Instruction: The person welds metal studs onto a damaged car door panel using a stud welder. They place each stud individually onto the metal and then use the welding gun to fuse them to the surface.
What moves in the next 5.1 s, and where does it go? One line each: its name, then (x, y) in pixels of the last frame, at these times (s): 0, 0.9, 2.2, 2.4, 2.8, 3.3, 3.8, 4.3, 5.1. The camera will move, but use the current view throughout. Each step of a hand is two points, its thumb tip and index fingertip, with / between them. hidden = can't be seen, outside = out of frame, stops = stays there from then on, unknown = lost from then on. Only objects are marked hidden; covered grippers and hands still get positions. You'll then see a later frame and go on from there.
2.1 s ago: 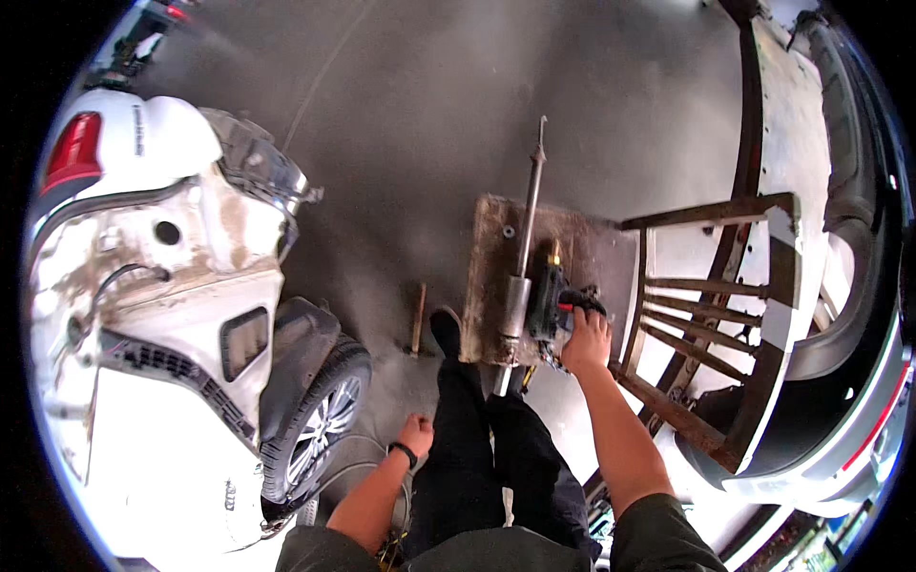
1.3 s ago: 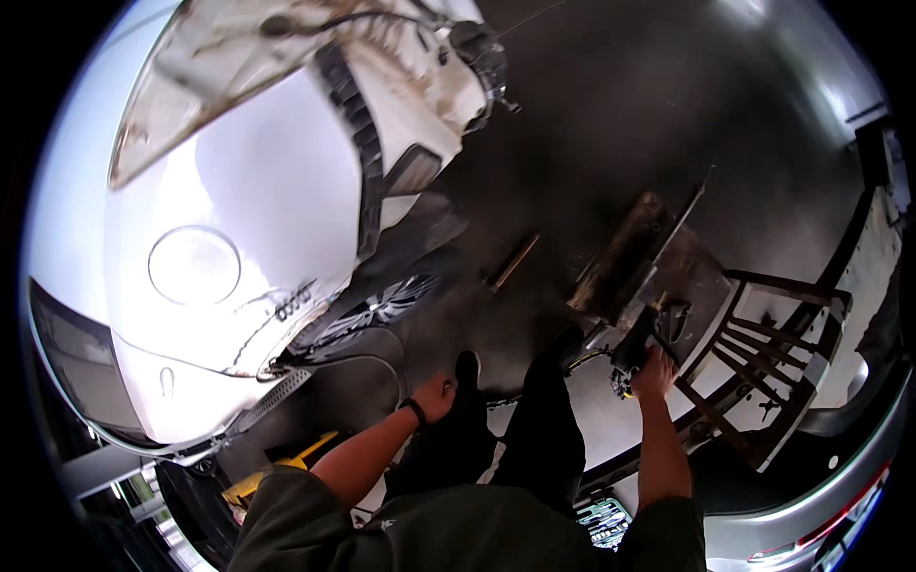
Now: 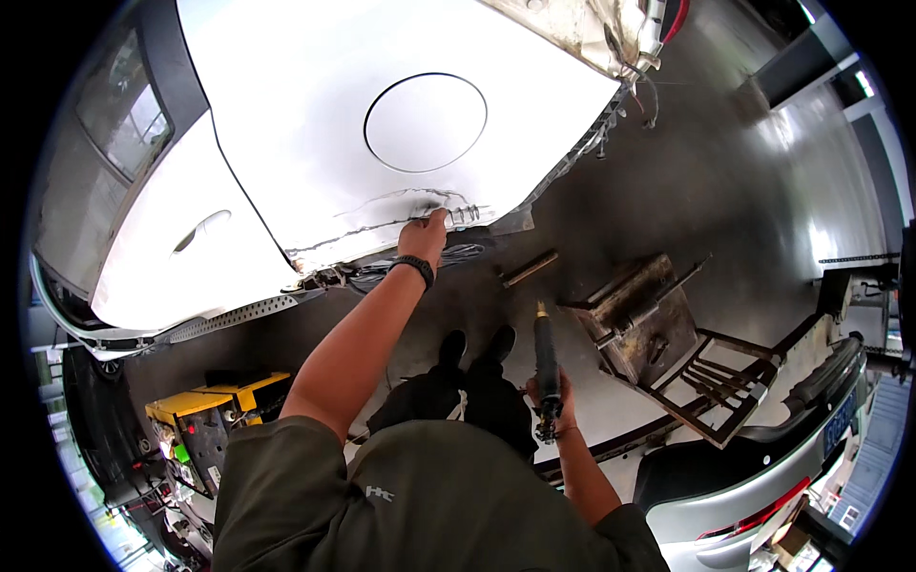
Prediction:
black stud welding gun with brass tip: (545, 365) (596, 362) (620, 306) (630, 307) (635, 312) stops
left hand: (438, 208)/(439, 230) (439, 226)/(448, 236) (436, 227)/(429, 236) (431, 229)/(435, 239) (425, 242)/(436, 243) (445, 221)/(441, 230) (439, 223)/(439, 228) (438, 223)/(441, 232) (441, 247)/(453, 245)
right hand: (548, 374)/(544, 371) (584, 376)/(591, 371) (629, 307)/(618, 307) (635, 313)/(625, 312) (633, 330)/(629, 319) (637, 332)/(636, 316) (631, 333)/(634, 318) stops

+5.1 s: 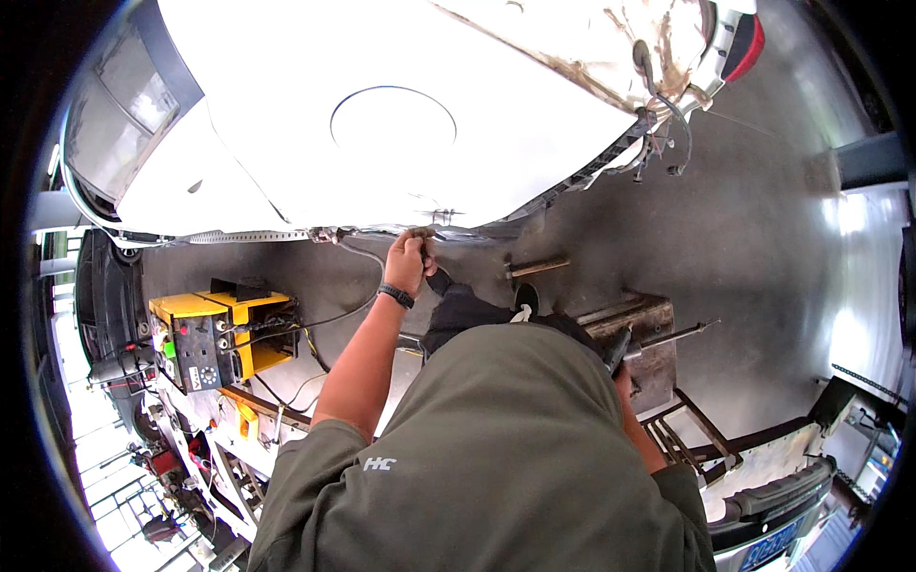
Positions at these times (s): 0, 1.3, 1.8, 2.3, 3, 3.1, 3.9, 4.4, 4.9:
left hand: (419, 235)/(432, 236) (436, 214)/(443, 226) (437, 217)/(446, 230) (442, 221)/(438, 223) (436, 222)/(446, 227) (436, 225)/(447, 224) (452, 213)/(445, 222) (412, 245)/(427, 257) (413, 238)/(429, 256)

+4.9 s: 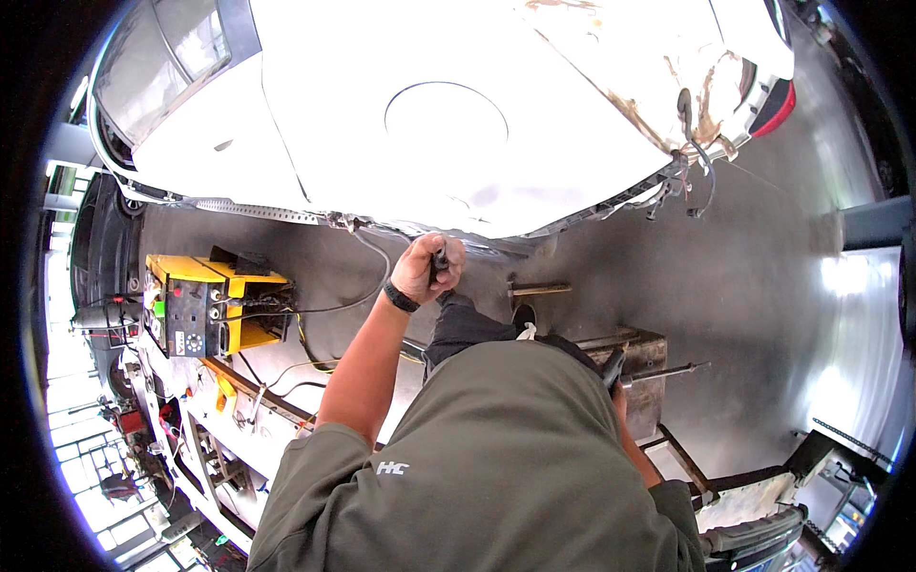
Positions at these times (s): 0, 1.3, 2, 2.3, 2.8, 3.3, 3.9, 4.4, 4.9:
black stud welding gun with brass tip: (614, 368) (604, 385) (583, 368) (506, 362) (398, 323) (388, 330) (388, 326) (381, 323) (391, 294)
handful of metal washers: (439, 260) hidden hidden (385, 256) (373, 248) (362, 264) (353, 266) (346, 268) hidden
metal pulling washer: hidden hidden hidden hidden (377, 232) (364, 249) (354, 252) (350, 254) (364, 213)
left hand: (437, 240)/(450, 261) (474, 226)/(475, 243) (439, 258)/(448, 266) (393, 240)/(406, 258) (376, 228)/(399, 241) (360, 245)/(386, 249) (351, 246)/(378, 252) (354, 253)/(377, 265) (374, 217)/(373, 227)
right hand: (598, 388)/(608, 379) (582, 400)/(594, 384) (590, 385)/(579, 371) (469, 382)/(483, 358) (367, 355)/(381, 330) (363, 368)/(370, 343) (366, 367)/(372, 344) (359, 359)/(367, 339) (363, 321)/(378, 306)

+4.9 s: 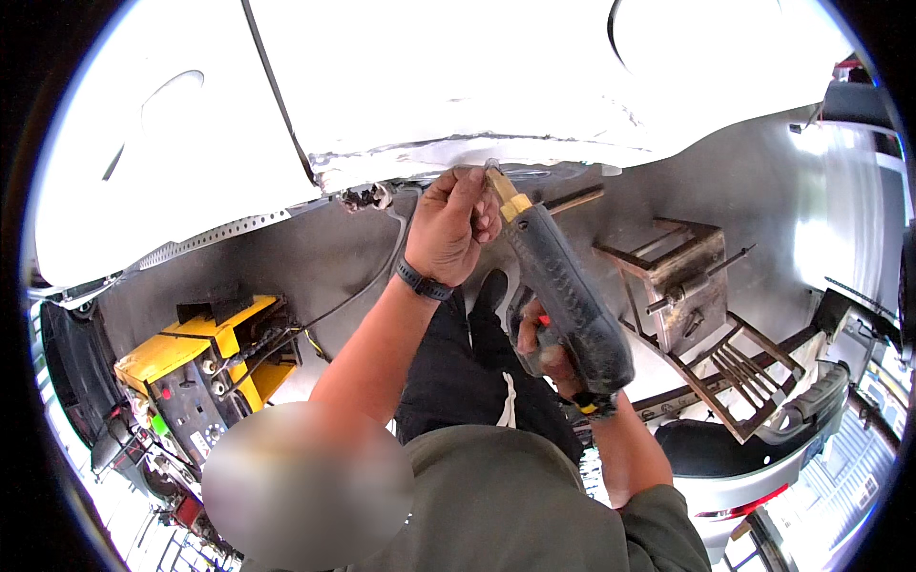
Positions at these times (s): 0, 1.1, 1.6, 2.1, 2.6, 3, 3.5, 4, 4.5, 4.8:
black stud welding gun with brass tip: (565, 289) (537, 282) (537, 284) (536, 285) (538, 283) (547, 311) (554, 352) (553, 351) (551, 353) (554, 345)
metal pulling washer: (491, 166) (484, 141) (483, 141) (482, 139) (482, 138) (483, 146) stops
left hand: (474, 169)/(478, 187) (473, 152)/(482, 167) (474, 154)/(482, 170) (472, 160)/(486, 161) (474, 156)/(488, 158) (463, 166)/(482, 173) (440, 230)/(464, 224) (443, 219)/(468, 204) (446, 215)/(457, 214) (439, 219)/(452, 217)
right hand: (553, 353)/(532, 311) (500, 315)/(514, 290) (500, 318)/(517, 292) (493, 316)/(516, 293) (490, 313)/(520, 288) (503, 345)/(523, 310) (517, 394)/(533, 371) (517, 396)/(532, 378) (520, 395)/(524, 366) (545, 377)/(523, 353)

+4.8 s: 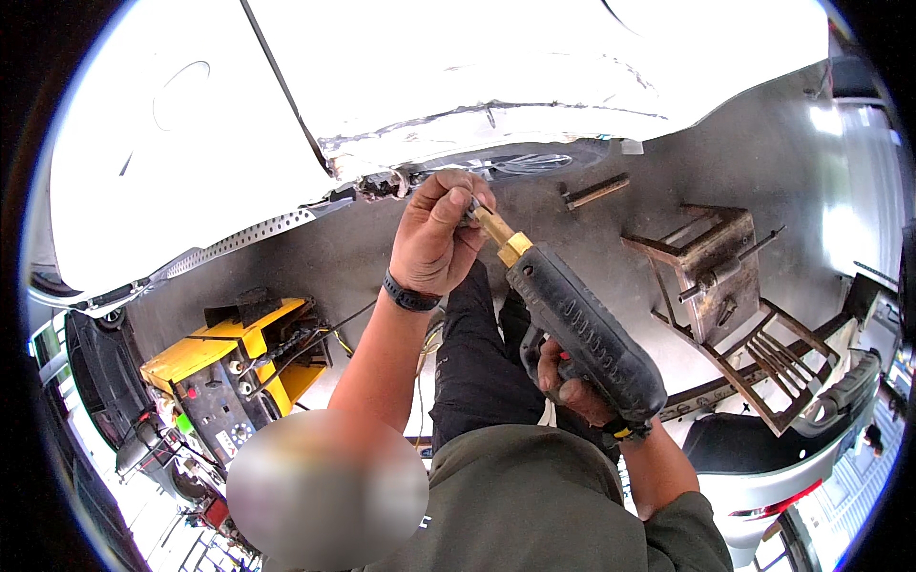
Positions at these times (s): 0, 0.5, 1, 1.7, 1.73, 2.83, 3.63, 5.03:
black stud welding gun with brass tip: (580, 326) (577, 294) (531, 265) (531, 261) (531, 261) (548, 327) (550, 320) (555, 306)
handful of metal washers: (467, 219) hidden hidden hidden hidden (442, 217) (440, 220) hidden
metal pulling washer: (474, 206) (466, 177) (472, 122) stops
metal pulling washer: hidden hidden hidden hidden hidden (445, 179) (450, 194) (467, 192)
left hand: (450, 194)/(464, 192) (449, 171)/(466, 186) (460, 132)/(474, 131) (462, 127)/(478, 128) (461, 127)/(479, 127) (436, 195)/(450, 165) (436, 198)/(453, 195) (439, 192)/(463, 179)
right hand: (570, 360)/(548, 336) (553, 337)/(546, 327) (490, 306)/(507, 271) (496, 291)/(512, 265) (495, 293)/(512, 265) (513, 369)/(521, 336) (518, 370)/(517, 332) (561, 332)/(532, 313)

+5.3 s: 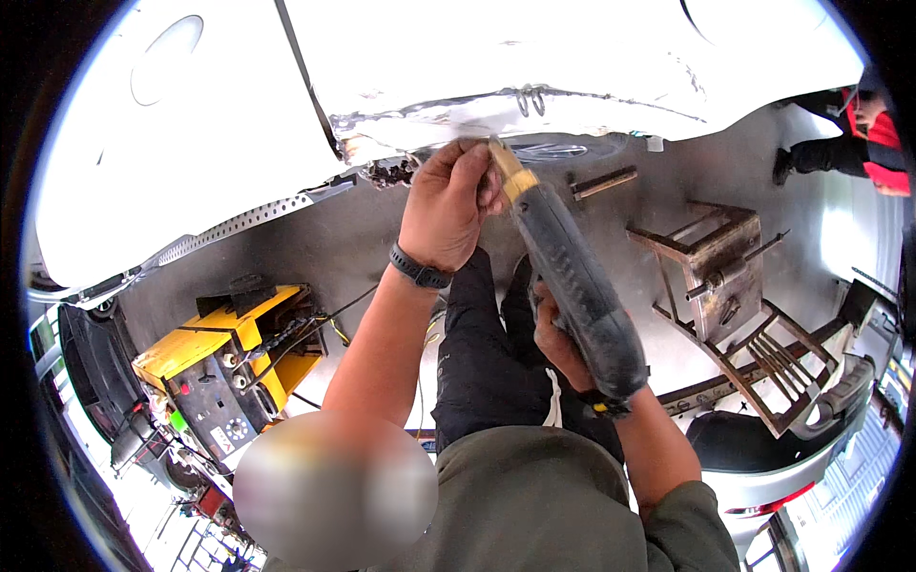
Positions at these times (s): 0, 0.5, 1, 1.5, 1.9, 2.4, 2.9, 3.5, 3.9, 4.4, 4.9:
black stud welding gun with brass tip: (574, 283) (559, 265) (560, 264) (560, 265) (558, 266) (559, 268) (559, 265) (558, 344) (597, 348) (583, 343) (585, 322)
handful of metal washers: hidden hidden hidden hidden hidden hidden hidden (450, 259) (476, 216) (466, 240) (468, 226)
metal pulling washer: (494, 142) (507, 104) stops
metal pulling washer: hidden hidden hidden hidden hidden hidden hidden (451, 247) (479, 201) (471, 209) (483, 194)
left hand: (480, 153)/(500, 152) (492, 120)/(510, 116) (492, 116)/(514, 114) (493, 117)/(513, 114) (494, 119)/(511, 113) (493, 117)/(512, 117) (450, 173)/(475, 171) (451, 251)/(469, 226) (464, 186)/(494, 176) (458, 203)/(482, 202) (463, 195)/(502, 175)
right hand: (532, 335)/(539, 294) (514, 304)/(534, 261) (519, 294)/(537, 270) (514, 299)/(536, 262) (522, 289)/(537, 263) (516, 295)/(537, 267) (522, 293)/(539, 266) (540, 355)/(553, 333) (553, 386)/(569, 371) (544, 391)/(549, 356) (577, 359)/(548, 327)

